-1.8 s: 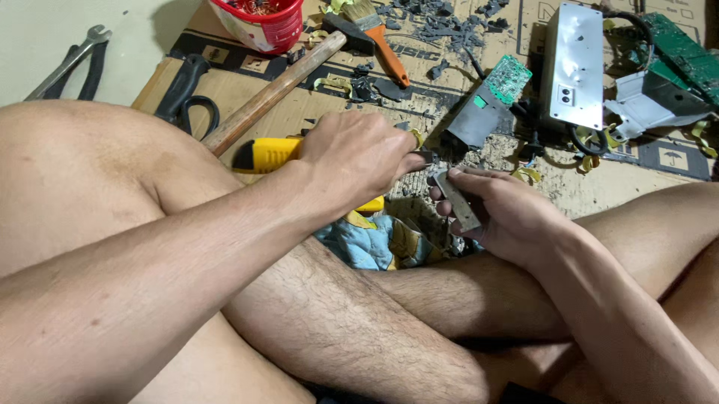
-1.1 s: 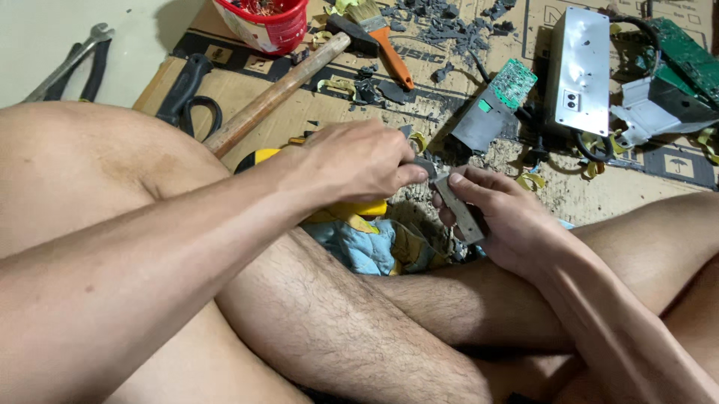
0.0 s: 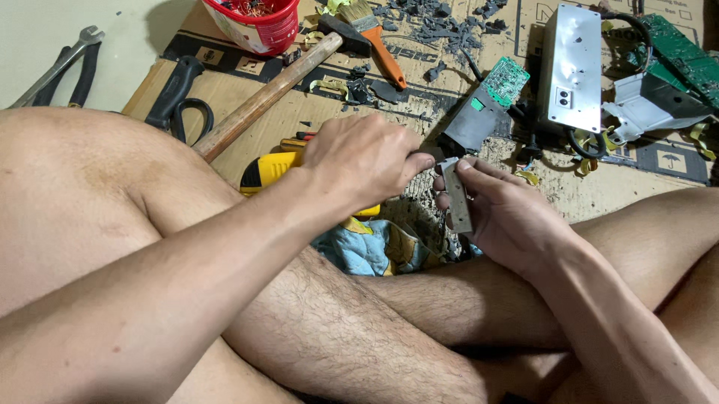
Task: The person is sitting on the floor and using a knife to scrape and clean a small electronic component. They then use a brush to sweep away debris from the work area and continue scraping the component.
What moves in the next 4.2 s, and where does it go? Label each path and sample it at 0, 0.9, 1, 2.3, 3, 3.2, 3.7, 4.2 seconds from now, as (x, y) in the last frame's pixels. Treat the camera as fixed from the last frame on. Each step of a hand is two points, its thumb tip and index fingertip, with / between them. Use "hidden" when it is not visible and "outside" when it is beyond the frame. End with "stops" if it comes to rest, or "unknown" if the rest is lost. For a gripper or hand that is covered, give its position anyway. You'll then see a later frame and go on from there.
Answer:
small metal electronic component: (457, 195) (453, 185) (460, 191) (466, 161) (475, 162) stops
yellow and black utility knife: (286, 169) (426, 138) (430, 137) (423, 149) hidden hidden hidden (446, 141)
left hand: (424, 156)/(394, 172) (427, 127)/(407, 164) (427, 129)/(407, 165) (404, 155)/(414, 165) (428, 140)/(432, 146) (436, 132)/(433, 148) (444, 137)/(443, 154) (433, 131)/(430, 158)
right hand: (463, 165)/(451, 164) (456, 159)/(451, 157) (451, 164)/(452, 160) (462, 180)/(464, 157) (447, 162)/(466, 166) (449, 165)/(471, 166) stops

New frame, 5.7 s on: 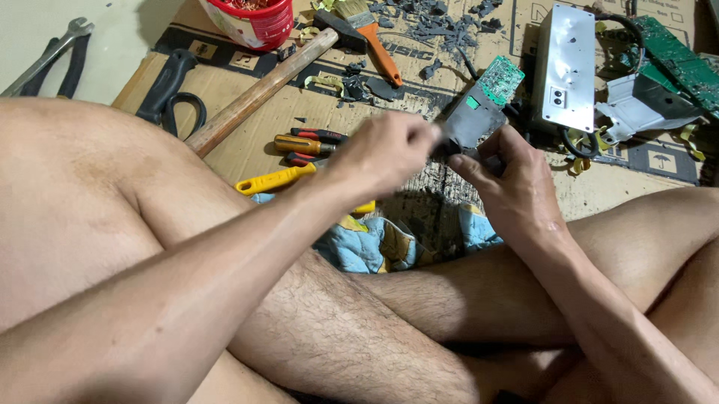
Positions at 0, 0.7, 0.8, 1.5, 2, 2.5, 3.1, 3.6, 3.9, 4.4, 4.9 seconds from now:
small metal electronic component: (474, 157) (479, 182) (463, 184) (462, 173) (455, 172) (431, 193) (450, 180) (453, 176) (467, 162) (450, 172) (433, 176)
yellow-handled knife: (308, 171) (308, 171) (308, 171) (341, 192) (324, 161) (338, 178) (320, 171) (357, 168) (365, 201) (329, 168) (333, 188)
left hand: (424, 132)/(422, 163) (365, 177)/(355, 156) (345, 184)/(344, 160) (362, 234)/(361, 193) (362, 188)/(367, 131) (383, 175)/(372, 186) (378, 145)/(382, 154) (414, 156)/(401, 166) (437, 188)/(428, 200) (375, 167)/(376, 172) (383, 182)/(381, 187)
right hand: (456, 157)/(478, 162) (482, 150)/(465, 157) (472, 155)/(456, 161) (474, 163)/(470, 159) (470, 165)/(458, 149) (434, 175)/(423, 182) (450, 168)/(440, 171) (473, 137)/(428, 149) (490, 135)/(450, 139) (434, 175)/(447, 170) (432, 190)/(427, 206)

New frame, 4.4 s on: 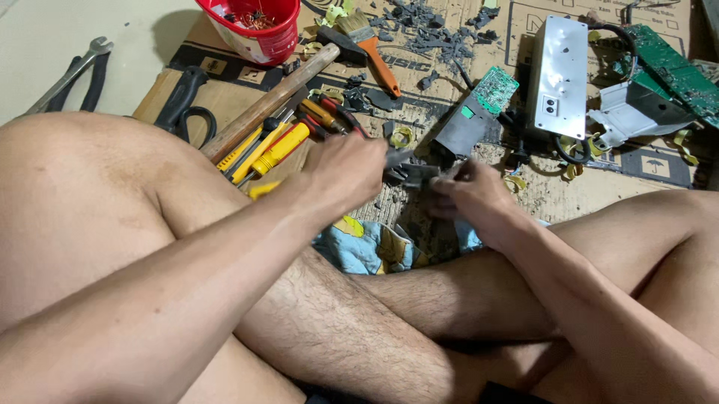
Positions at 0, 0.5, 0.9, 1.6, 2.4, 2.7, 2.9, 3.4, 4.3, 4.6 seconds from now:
small metal electronic component: (447, 176) (432, 181) stops
yellow-handled knife: (331, 174) (335, 193) (343, 179) (343, 178) (339, 179) (341, 183) (341, 180) (348, 188) (350, 188) (352, 197)
left hand: (375, 172)/(376, 177) (383, 187)/(382, 191) (385, 187)/(385, 191) (390, 178)/(388, 184) (379, 183)/(378, 190) (387, 182)/(386, 193) (387, 175)/(385, 185) (396, 182)/(395, 190) (388, 190)/(386, 199) (395, 183)/(394, 192)
right hand: (432, 180)/(445, 175) (431, 194)/(427, 209) (430, 194)/(424, 213) (426, 193)/(422, 207) (427, 193)/(426, 201) (426, 192)/(425, 200) (426, 193)/(425, 201) (425, 197)/(422, 207) (424, 199)/(422, 208) (419, 198)/(420, 208)

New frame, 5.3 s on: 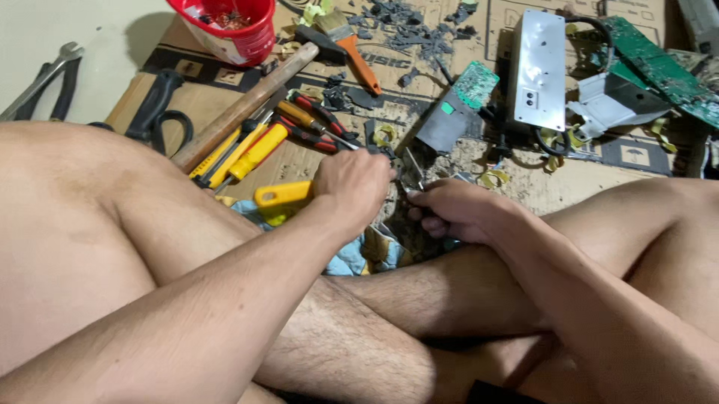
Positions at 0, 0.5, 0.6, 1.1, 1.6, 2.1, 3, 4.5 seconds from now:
yellow-handled knife: (327, 187) (323, 192) (326, 193) (325, 190) (318, 184) (318, 178) (320, 184) (315, 177)
left hand: (373, 177)/(372, 185) (381, 188)/(374, 195) (387, 189)/(376, 193) (383, 184)/(376, 193) (386, 174)/(371, 180) (384, 173)/(374, 181) (386, 170)/(373, 179) (375, 172)/(368, 178)

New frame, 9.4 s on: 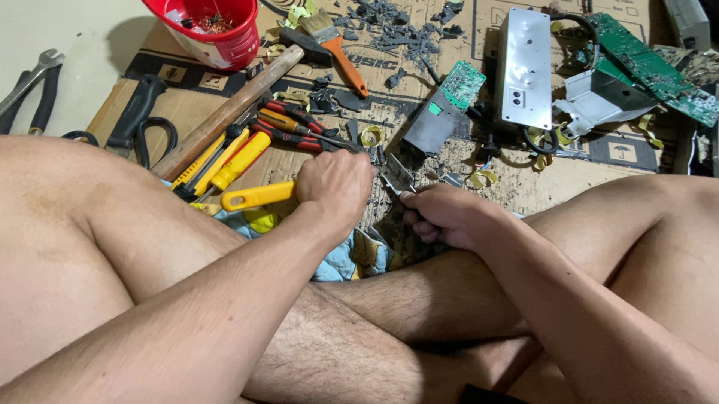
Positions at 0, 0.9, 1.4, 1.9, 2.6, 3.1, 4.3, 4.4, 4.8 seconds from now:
small metal electronic component: (398, 180) (398, 178) (397, 179) (398, 180) (398, 177) (398, 177) (411, 188) stops
yellow-handled knife: (303, 187) (306, 189) (304, 188) (306, 190) (306, 189) (308, 192) (304, 191) (304, 184) (317, 170)
left hand: (365, 168)/(355, 178) (359, 174)/(356, 178) (366, 174)/(355, 180) (366, 173)/(357, 182) (354, 176)/(357, 181) (360, 175)/(358, 181) (354, 193)/(367, 197) (357, 193)/(367, 198) (368, 190)/(370, 195)
right hand: (405, 195)/(403, 203) (404, 194)/(404, 203) (403, 195)/(401, 204) (404, 197)/(401, 206) (404, 194)/(404, 202) (404, 194)/(407, 201) (420, 193)/(434, 209) (421, 194)/(434, 196) (416, 192)/(428, 192)

